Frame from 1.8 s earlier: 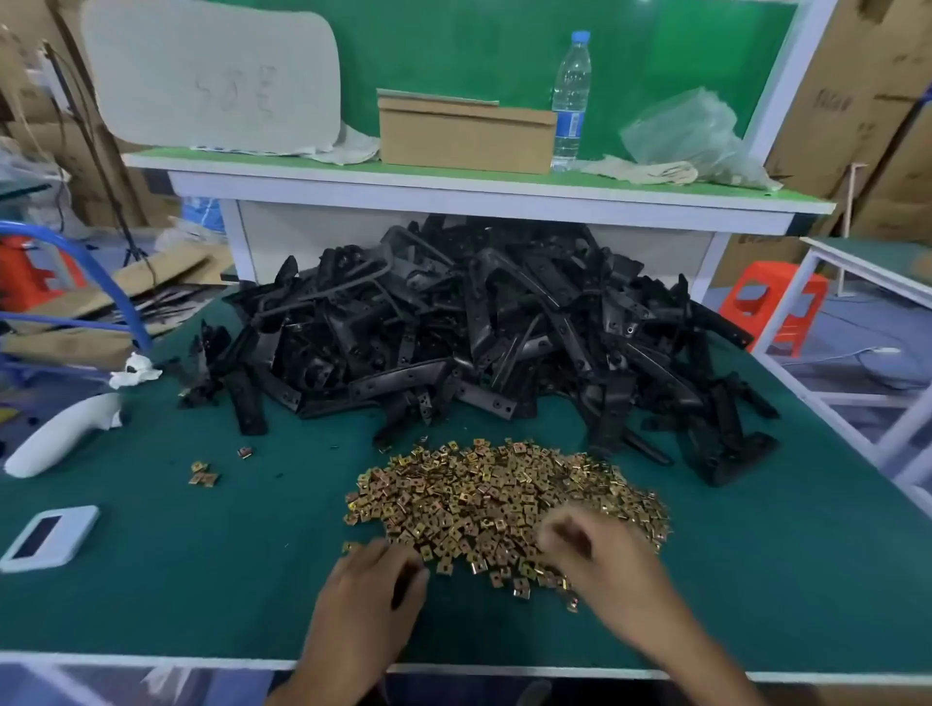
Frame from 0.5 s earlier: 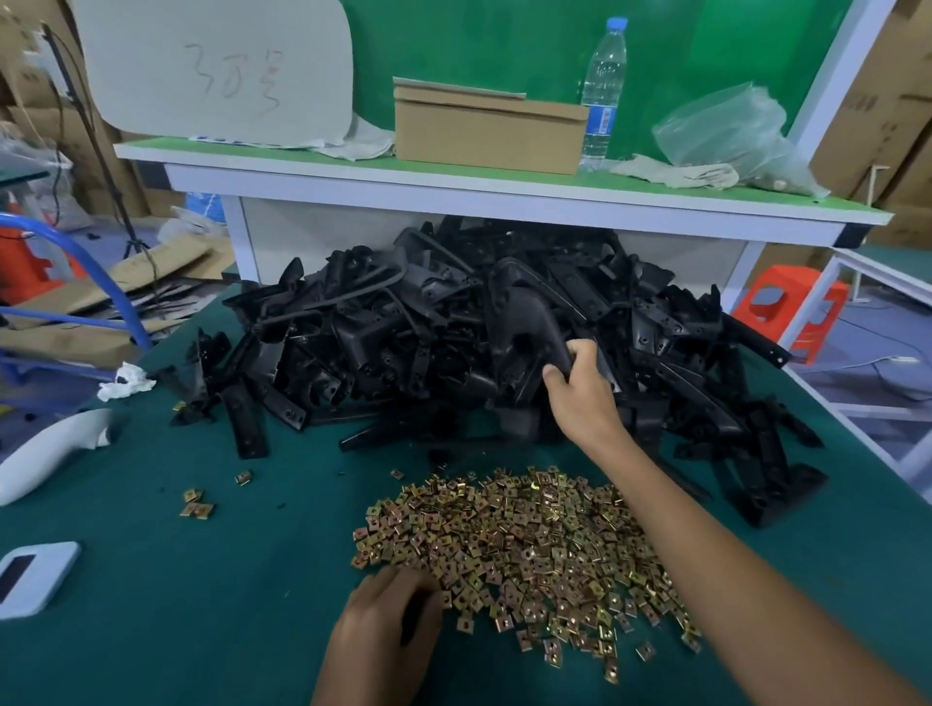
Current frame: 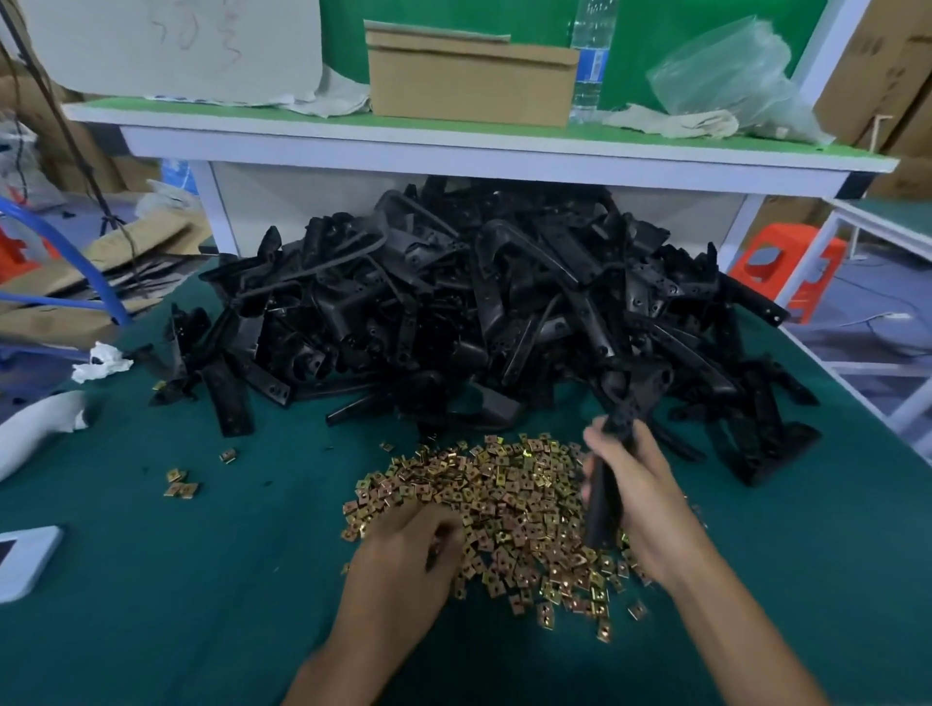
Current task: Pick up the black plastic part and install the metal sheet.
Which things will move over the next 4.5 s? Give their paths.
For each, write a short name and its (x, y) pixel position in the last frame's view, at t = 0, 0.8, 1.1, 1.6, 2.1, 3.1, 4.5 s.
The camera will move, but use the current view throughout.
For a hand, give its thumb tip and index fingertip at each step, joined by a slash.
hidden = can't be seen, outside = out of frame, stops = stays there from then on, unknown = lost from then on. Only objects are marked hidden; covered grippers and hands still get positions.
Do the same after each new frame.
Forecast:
black plastic angled bracket: (617, 444) (585, 525) (584, 514) (577, 513) (564, 523) (569, 526) (555, 469)
small brass metal clip: hidden hidden hidden (497, 459) (506, 482) (493, 478) (504, 450)
left hand: (457, 535)/(460, 531) (503, 481)/(497, 477) (490, 483)/(485, 488) (491, 460)/(507, 459) (503, 486)/(508, 473) (493, 481)/(503, 480) (521, 460)/(509, 469)
right hand: (582, 432)/(586, 431) (553, 522)/(570, 515) (549, 506)/(570, 476) (556, 493)/(566, 455) (544, 509)/(549, 467) (550, 517)/(558, 469) (534, 472)/(543, 440)

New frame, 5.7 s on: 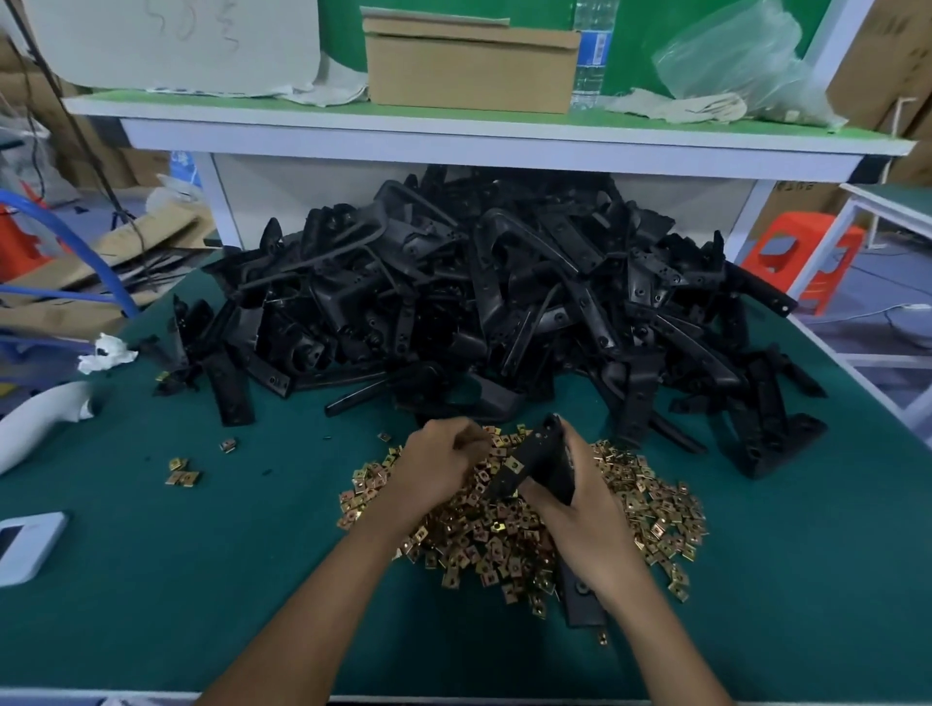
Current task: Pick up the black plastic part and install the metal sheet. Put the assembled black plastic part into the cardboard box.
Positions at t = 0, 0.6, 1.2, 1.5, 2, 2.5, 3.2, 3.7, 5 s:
black plastic angled bracket: (555, 488) (533, 485) (531, 485) (530, 486) (529, 484) (522, 483) (520, 470) (527, 463) outside
small brass metal clip: (514, 464) (486, 474) (482, 480) (484, 482) (484, 478) (479, 483) (481, 465) (482, 452) outside
small brass metal clip: hidden (483, 430) (491, 430) (494, 431) (493, 431) (490, 437) (495, 427) (512, 420) outside
left hand: (487, 444)/(493, 446) (470, 429)/(482, 429) (478, 433)/(491, 414) (484, 436)/(497, 423) (486, 430)/(496, 419) (483, 438)/(494, 428) (506, 436)/(501, 423) (507, 451)/(496, 430) outside
right hand: (518, 477)/(555, 412) (500, 484)/(516, 418) (499, 489)/(513, 419) (498, 490)/(514, 421) (495, 488)/(514, 418) (491, 489)/(505, 415) (496, 476)/(518, 398) (498, 473)/(537, 395) outside

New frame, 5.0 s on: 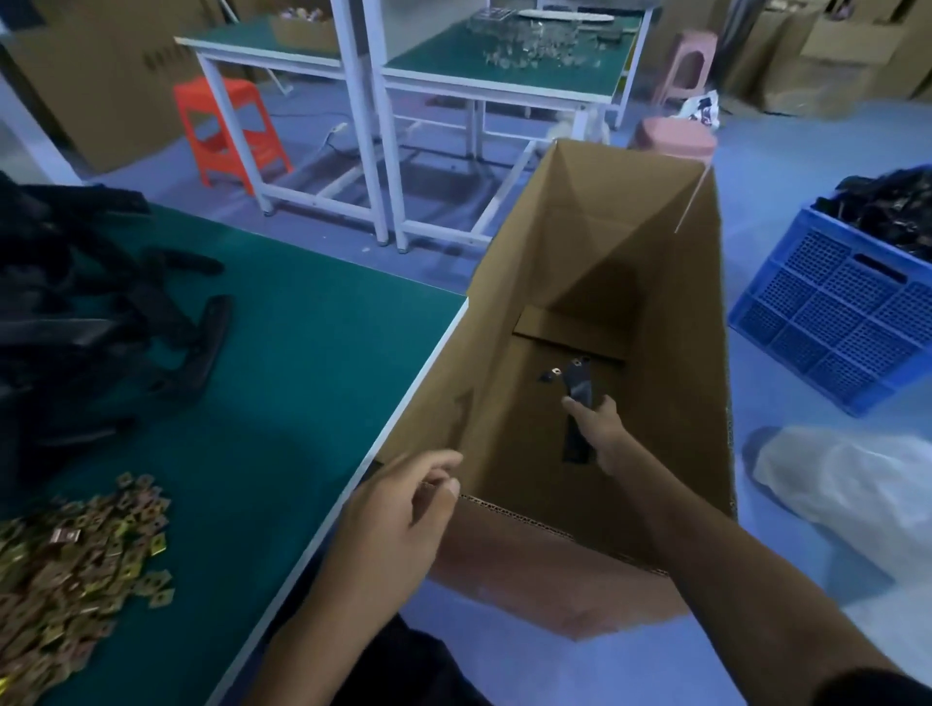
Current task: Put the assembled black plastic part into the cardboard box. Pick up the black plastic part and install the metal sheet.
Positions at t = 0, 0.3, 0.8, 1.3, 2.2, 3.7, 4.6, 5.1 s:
black plastic angled bracket: (578, 400) (564, 472) hidden hidden hidden hidden hidden hidden
left hand: (451, 484)/(467, 463) (346, 506)/(363, 485) outside outside outside outside outside outside
right hand: (565, 405)/(594, 398) (546, 437)/(546, 430) (126, 481)/(108, 483) outside/(13, 382) outside outside outside outside

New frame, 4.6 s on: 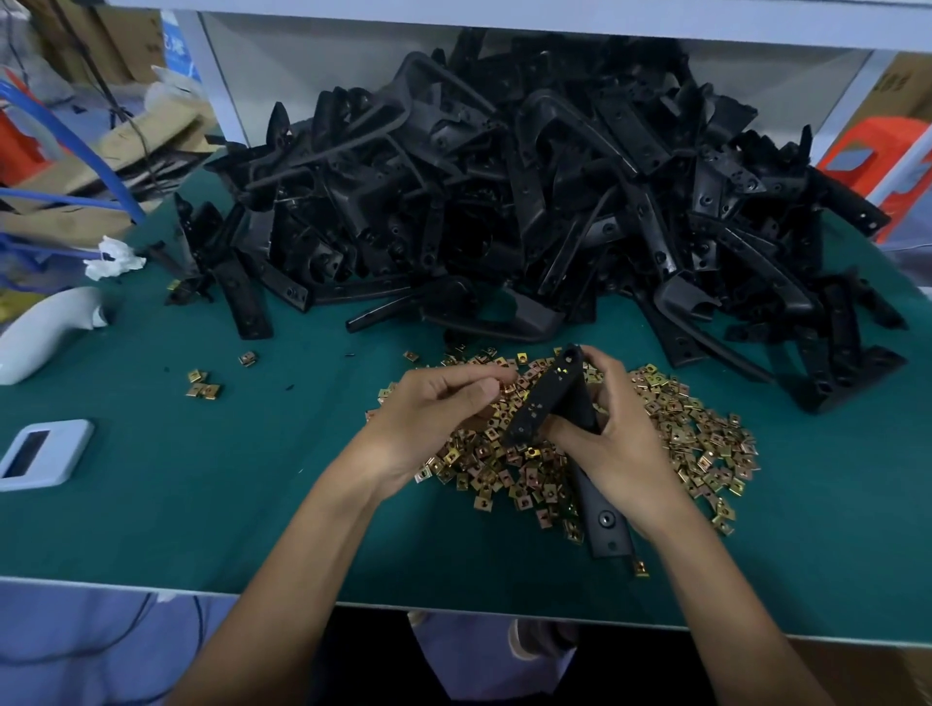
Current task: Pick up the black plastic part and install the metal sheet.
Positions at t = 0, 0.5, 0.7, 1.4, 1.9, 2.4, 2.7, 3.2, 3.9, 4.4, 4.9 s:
black plastic angled bracket: (580, 434) (575, 432) (575, 434) (568, 406) (569, 407) (575, 415) (605, 413) (608, 414) (596, 416) (570, 414) (567, 410)
small brass metal clip: (504, 384) (508, 399) (505, 402) (514, 391) (515, 392) (532, 387) (561, 375) (562, 379) (540, 394) (512, 407) (509, 408)
left hand: (499, 385)/(518, 373) (502, 408)/(516, 384) (501, 409)/(515, 388) (540, 412)/(517, 374) (541, 407)/(530, 385) (540, 400)/(526, 393) (499, 389)/(500, 395) (526, 395)/(514, 402) (518, 361)/(517, 336) (522, 356)/(533, 347) (521, 359)/(533, 352)
right hand: (534, 419)/(563, 353) (527, 418)/(556, 349) (523, 420)/(552, 347) (542, 408)/(565, 337) (545, 405)/(570, 338) (538, 398)/(582, 335) (561, 386)/(615, 331) (564, 387)/(618, 332) (548, 403)/(586, 338) (531, 415)/(557, 343) (530, 417)/(557, 343)

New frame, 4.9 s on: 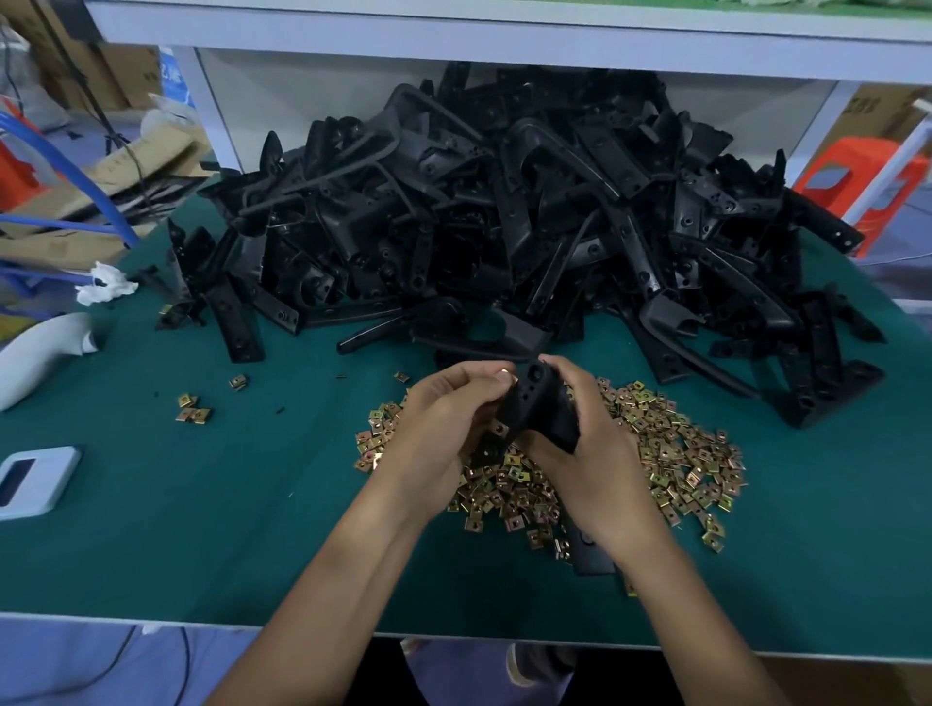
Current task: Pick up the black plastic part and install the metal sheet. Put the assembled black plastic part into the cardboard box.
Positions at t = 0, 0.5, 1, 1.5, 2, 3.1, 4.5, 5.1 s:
black plastic angled bracket: (553, 429) (557, 423) (556, 422) (553, 419) (564, 413) outside hidden hidden
black plastic angled bracket: (684, 336) (684, 336) (684, 336) (684, 336) (684, 336) (684, 336) (707, 334) (646, 366)
small brass metal clip: (498, 428) (492, 420) (485, 411) (500, 404) (520, 381) hidden hidden hidden
small brass metal clip: (508, 374) (517, 377) (524, 383) (535, 369) (560, 354) hidden hidden hidden
left hand: (508, 379)/(520, 373) (538, 394)/(528, 372) (546, 393)/(536, 370) (546, 387)/(532, 369) (542, 387)/(515, 380) outside (588, 467)/(605, 460) (585, 345)/(583, 319)
right hand: (519, 437)/(543, 363) (522, 429)/(550, 356) (522, 430)/(551, 355) (520, 421)/(555, 344) (533, 401)/(591, 337) outside (690, 350)/(713, 357) (610, 389)/(623, 359)

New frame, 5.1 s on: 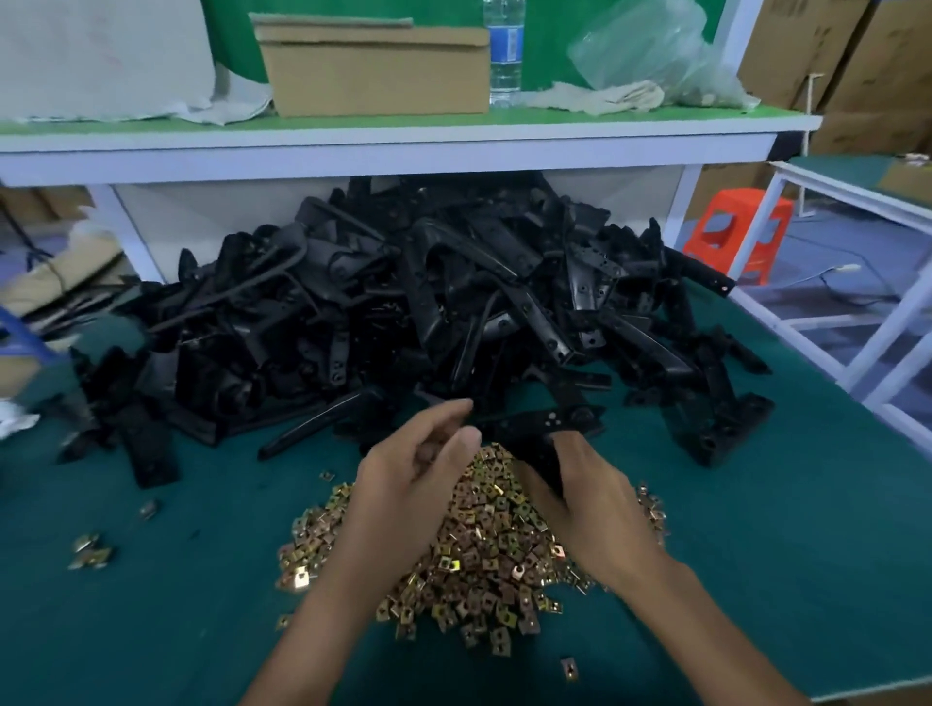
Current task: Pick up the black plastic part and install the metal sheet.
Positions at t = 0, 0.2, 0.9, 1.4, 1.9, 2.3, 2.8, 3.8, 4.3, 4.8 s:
black plastic angled bracket: (545, 440) (509, 475) (523, 518) (514, 525) (476, 531) (484, 519) (487, 520) (485, 503) (522, 496) (515, 502)
small brass metal clip: hidden hidden hidden hidden (426, 478) (441, 491) (450, 502) (457, 498) (498, 483) (491, 492)
left hand: (470, 436)/(475, 406) (455, 459)/(466, 463) (461, 522)/(452, 514) (444, 494)/(451, 491) (424, 483)/(434, 473) (434, 492)/(446, 478) (441, 496)/(457, 487) (467, 517)/(457, 472) (445, 527)/(452, 523) (473, 541)/(470, 532)
right hand: (516, 466)/(525, 434) (478, 512)/(492, 463) (504, 523)/(543, 571) (490, 501)/(544, 554) (477, 500)/(532, 554) (488, 489)/(522, 540) (490, 487)/(517, 538) (491, 480)/(510, 527) (531, 465)/(553, 521) (524, 476)/(549, 527)

